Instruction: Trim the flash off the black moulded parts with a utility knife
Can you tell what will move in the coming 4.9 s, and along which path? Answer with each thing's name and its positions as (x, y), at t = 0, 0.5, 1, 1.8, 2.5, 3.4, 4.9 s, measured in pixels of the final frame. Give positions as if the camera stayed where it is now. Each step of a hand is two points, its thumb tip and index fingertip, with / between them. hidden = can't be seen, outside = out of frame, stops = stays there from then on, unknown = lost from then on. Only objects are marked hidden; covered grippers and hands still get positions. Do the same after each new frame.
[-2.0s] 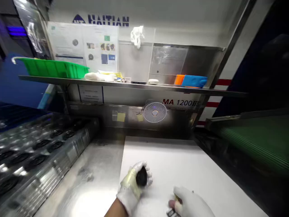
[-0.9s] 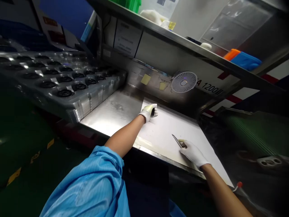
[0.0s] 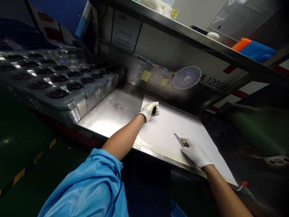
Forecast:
black round moulded part: (154, 110) (157, 110) (158, 100) (159, 105) (159, 106) (157, 107) (155, 107)
slim metal utility knife: (182, 142) (178, 125) (171, 106) (161, 109) (161, 110) hidden hidden
left hand: (157, 102)/(159, 104) (159, 101)/(160, 104) (161, 94)/(160, 95) (161, 97)/(160, 98) (160, 98)/(161, 100) (158, 100)/(160, 99) (155, 99)/(154, 98)
right hand: (184, 149)/(179, 139) (179, 123)/(173, 125) (174, 105)/(167, 109) (162, 109)/(159, 112) (162, 111)/(158, 114) (160, 112)/(157, 113) (156, 113)/(155, 116)

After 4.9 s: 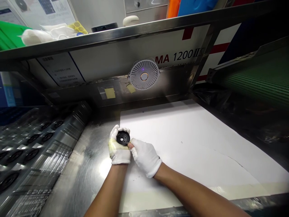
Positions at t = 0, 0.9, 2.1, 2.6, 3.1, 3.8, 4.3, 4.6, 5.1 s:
left hand: (119, 129)/(117, 127) (121, 129)/(121, 125) (120, 128)/(118, 128) (120, 127)/(120, 128) (123, 128)/(124, 127) (121, 129)/(121, 127) (119, 128)/(118, 127) (117, 128)/(117, 125) (115, 129)/(117, 123)
right hand: (130, 144)/(132, 148) (132, 143)/(132, 146) (130, 145)/(131, 148) (132, 143)/(133, 146) (135, 140)/(135, 142) (134, 142)/(134, 145) (131, 144)/(131, 148) (136, 137)/(134, 144) (135, 136)/(138, 145)

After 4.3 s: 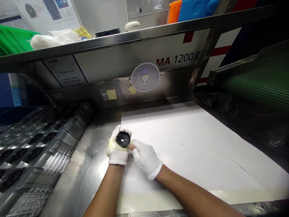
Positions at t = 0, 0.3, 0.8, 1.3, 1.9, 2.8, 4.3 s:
black round moulded part: (123, 140) (121, 138) (123, 137) (124, 136) (131, 139) (122, 140) (127, 142)
slim metal utility knife: hidden (135, 138) (135, 137) (143, 135) (142, 137) (143, 144) (153, 140)
left hand: (120, 129)/(119, 128) (118, 129)/(118, 126) (116, 130)/(119, 124) (119, 131)/(119, 123) (126, 131)/(127, 123) (120, 130)/(122, 129) (125, 130)/(128, 132)
right hand: (132, 145)/(131, 149) (137, 138)/(135, 145) (135, 137)/(138, 146) (136, 135)/(135, 136) (136, 138)/(139, 141) (143, 134)/(139, 124) (136, 139)/(137, 138)

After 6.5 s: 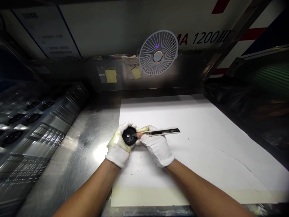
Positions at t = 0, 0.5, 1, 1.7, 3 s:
black round moulded part: (130, 136) (130, 135) (132, 128) (136, 131) (139, 138)
slim metal utility knife: (158, 133) (159, 133) (161, 126) stops
left hand: (131, 124)/(131, 124) (130, 123)/(131, 125) (138, 129)/(139, 124) (140, 133)/(136, 124) (144, 139)/(142, 131)
right hand: (138, 133)/(141, 132) (138, 132)/(140, 132) (148, 124)/(148, 123) (148, 124)/(149, 124) (150, 123)/(152, 129)

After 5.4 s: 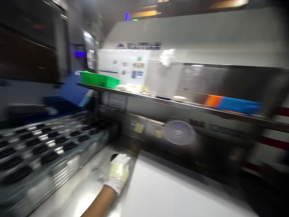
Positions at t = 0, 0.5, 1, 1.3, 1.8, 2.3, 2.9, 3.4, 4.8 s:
slim metal utility knife: hidden hidden outside (173, 186) (165, 179) (156, 183) (153, 188) (151, 189) (147, 192)
black round moulded part: hidden hidden outside (165, 200) (145, 179) (141, 176) (144, 182) stops
left hand: (126, 167)/(130, 160) (133, 170)/(137, 165) outside/(175, 215) (163, 172)/(178, 195) (149, 169)/(152, 167) (141, 166)/(143, 164) (147, 168)/(147, 168) (145, 169)/(145, 168) (143, 165)/(143, 166)

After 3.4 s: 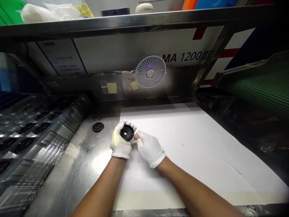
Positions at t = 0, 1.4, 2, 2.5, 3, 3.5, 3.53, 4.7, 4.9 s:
slim metal utility knife: (136, 134) (133, 137) (133, 138) (131, 139) (134, 136) (136, 134) (136, 135) (135, 135) (133, 137)

